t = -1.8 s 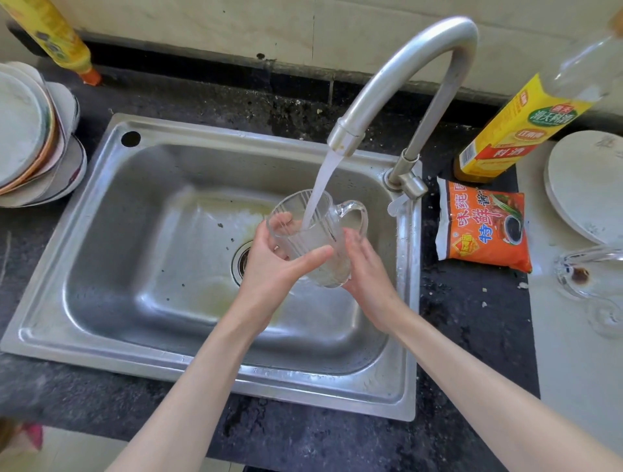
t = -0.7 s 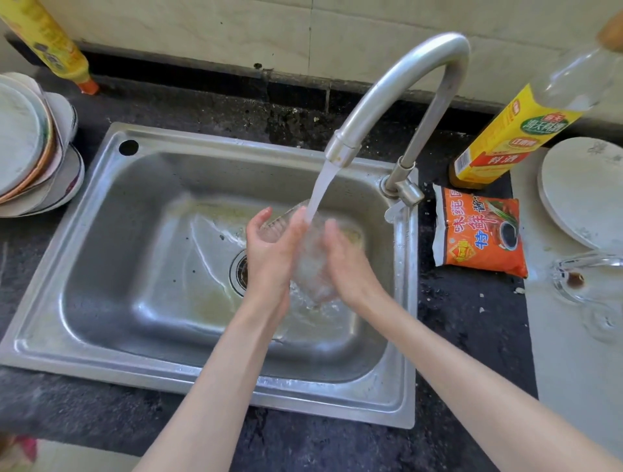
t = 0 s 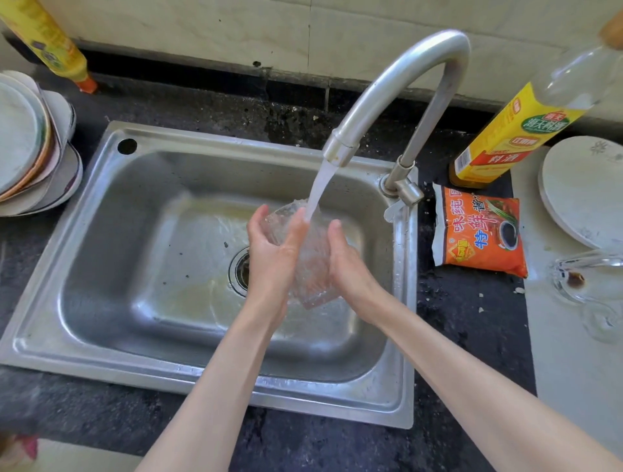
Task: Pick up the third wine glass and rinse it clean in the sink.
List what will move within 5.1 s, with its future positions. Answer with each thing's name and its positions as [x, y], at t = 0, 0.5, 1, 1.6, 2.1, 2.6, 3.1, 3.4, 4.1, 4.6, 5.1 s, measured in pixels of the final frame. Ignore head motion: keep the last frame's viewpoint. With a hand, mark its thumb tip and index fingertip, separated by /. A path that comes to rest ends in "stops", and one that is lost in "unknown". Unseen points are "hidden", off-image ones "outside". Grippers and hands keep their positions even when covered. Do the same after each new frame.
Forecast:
ribbed clear glass mug: [304, 253] [311, 236] [309, 233] [308, 259] [317, 252] [319, 256] [320, 227] [331, 238] [329, 253] [320, 248] [297, 251]
left hand: [315, 206]/[270, 198] [319, 206]/[288, 174] [313, 227]/[288, 192] [277, 203]/[301, 232] [328, 241]/[347, 241] [342, 289]/[346, 268] [342, 252]/[355, 236] [316, 258]/[331, 254] [340, 297]/[355, 271] [329, 287]/[356, 259] [320, 274]/[331, 256]
right hand: [330, 216]/[294, 238] [342, 204]/[312, 214] [332, 211]/[319, 210] [328, 225]/[289, 233] [337, 214]/[322, 226] [336, 233]/[321, 249] [345, 206]/[309, 222] [356, 206]/[328, 229] [348, 224]/[328, 246] [346, 221]/[332, 237] [317, 222]/[308, 243]

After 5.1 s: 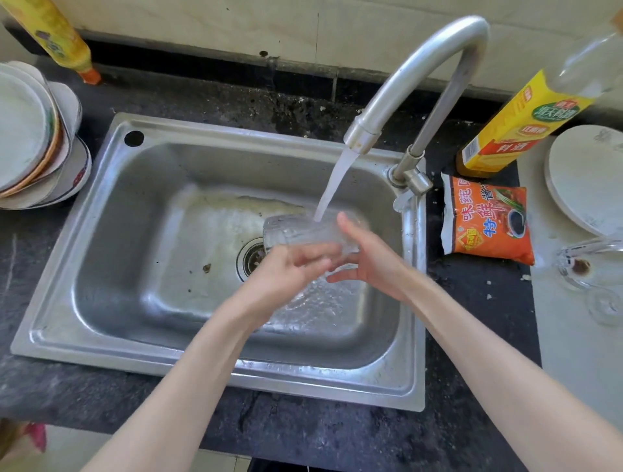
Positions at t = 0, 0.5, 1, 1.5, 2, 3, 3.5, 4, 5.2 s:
ribbed clear glass mug: [310, 240] [311, 242] [320, 246] [315, 250] [329, 236] [324, 238] [320, 262] [311, 259] [323, 231]
left hand: [334, 263]/[344, 245] [338, 237]/[342, 263] [348, 267]/[338, 262] [322, 282]/[331, 277] [334, 272]/[332, 269] [311, 263]/[312, 260] [334, 292]/[351, 272] [301, 242]/[345, 237] [329, 258]/[325, 268]
right hand: [331, 211]/[318, 233] [336, 212]/[312, 242] [336, 220]/[317, 242] [340, 223]/[326, 234] [348, 210]/[336, 226] [334, 227]/[323, 244] [332, 233]/[323, 255] [327, 218]/[320, 232] [363, 223]/[352, 226]

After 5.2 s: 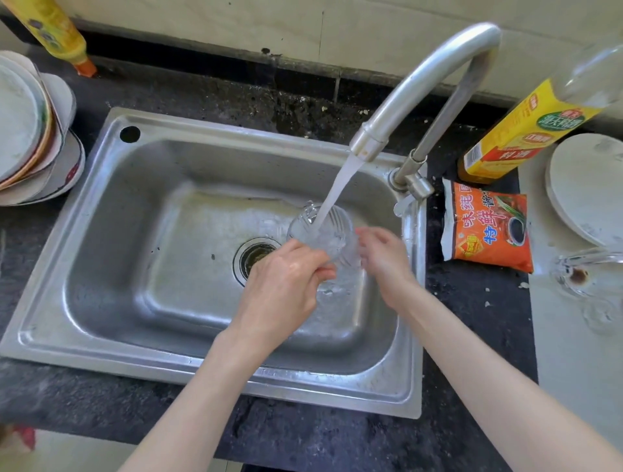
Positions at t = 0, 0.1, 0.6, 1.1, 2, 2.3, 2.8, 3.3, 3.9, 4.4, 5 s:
ribbed clear glass mug: [323, 236] [321, 241] [324, 247] [330, 258] [389, 286] [374, 294] [446, 337] hidden hidden hidden hidden
metal faucet handle: [407, 202] [407, 202] [408, 201] [423, 186] stops
left hand: [330, 265]/[325, 274] [333, 273]/[327, 280] [331, 280]/[330, 286] [322, 269]/[328, 275] [314, 270]/[329, 285] [328, 266]/[348, 275] [380, 330]/[362, 267] outside unknown
right hand: [363, 227]/[352, 230] [393, 210]/[391, 201] [396, 211]/[425, 186] [438, 173]/[433, 178] [379, 287]/[389, 278] [383, 287]/[415, 309] [438, 316]/[466, 342] outside unknown

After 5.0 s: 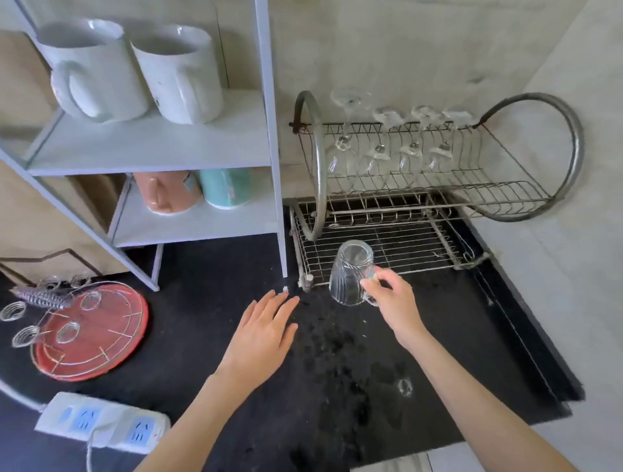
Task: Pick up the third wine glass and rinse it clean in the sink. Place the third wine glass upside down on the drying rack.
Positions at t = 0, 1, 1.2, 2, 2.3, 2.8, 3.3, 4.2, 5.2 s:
ribbed clear glass mug: [351, 272] [331, 252] [329, 266] hidden hidden hidden hidden hidden hidden
left hand: [293, 326]/[291, 312] [278, 370]/[266, 346] [234, 426]/[218, 401] outside outside outside outside outside unknown
right hand: [363, 282]/[372, 293] [338, 280]/[344, 258] [285, 358]/[279, 322] outside outside outside outside outside unknown

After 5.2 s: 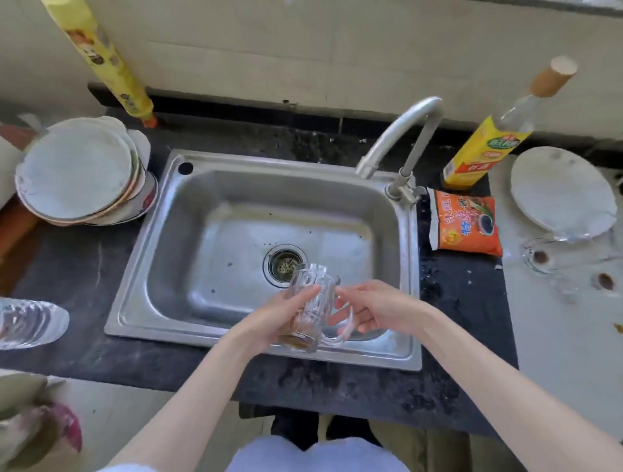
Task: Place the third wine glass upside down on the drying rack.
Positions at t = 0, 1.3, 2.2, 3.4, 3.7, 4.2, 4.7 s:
dimpled clear glass mug: [309, 308] [323, 255] [335, 235] [328, 250] [336, 245] [334, 249] [334, 267]
metal faucet handle: [414, 194] [401, 205] stops
left hand: [329, 286]/[327, 292] [330, 230]/[340, 244] [334, 197]/[353, 212] [294, 216]/[323, 220] [310, 212]/[321, 218] [301, 216]/[333, 216] [320, 235]/[350, 244]
right hand: [331, 288]/[331, 310] [391, 218]/[396, 204] [360, 208]/[351, 216] [348, 224]/[340, 214] [363, 224]/[349, 213] [361, 222]/[347, 215] [343, 231]/[327, 243]

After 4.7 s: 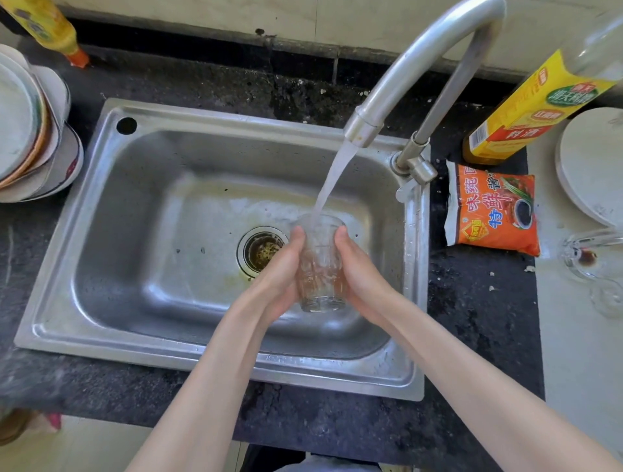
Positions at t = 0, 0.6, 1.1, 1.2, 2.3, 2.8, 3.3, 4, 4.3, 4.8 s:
dimpled clear glass mug: [319, 264] [320, 241] [322, 244] [323, 245] [328, 247] [358, 216] [349, 212] [323, 234] [326, 228] [323, 235]
left hand: [300, 223]/[340, 236] [297, 209]/[332, 212] [304, 210]/[327, 211] [303, 212]/[327, 211] [302, 235]/[306, 238] [341, 243]/[345, 240] [335, 240]/[340, 236] [313, 275]/[316, 265] [327, 260]/[325, 241] [297, 272]/[310, 258]
right hand: [330, 220]/[311, 231] [333, 201]/[336, 193] [335, 205]/[332, 200] [337, 205]/[333, 202] [348, 221]/[328, 234] [357, 205]/[334, 211] [351, 196]/[336, 203] [334, 202]/[346, 192] [340, 210]/[321, 227] [349, 200]/[339, 213]

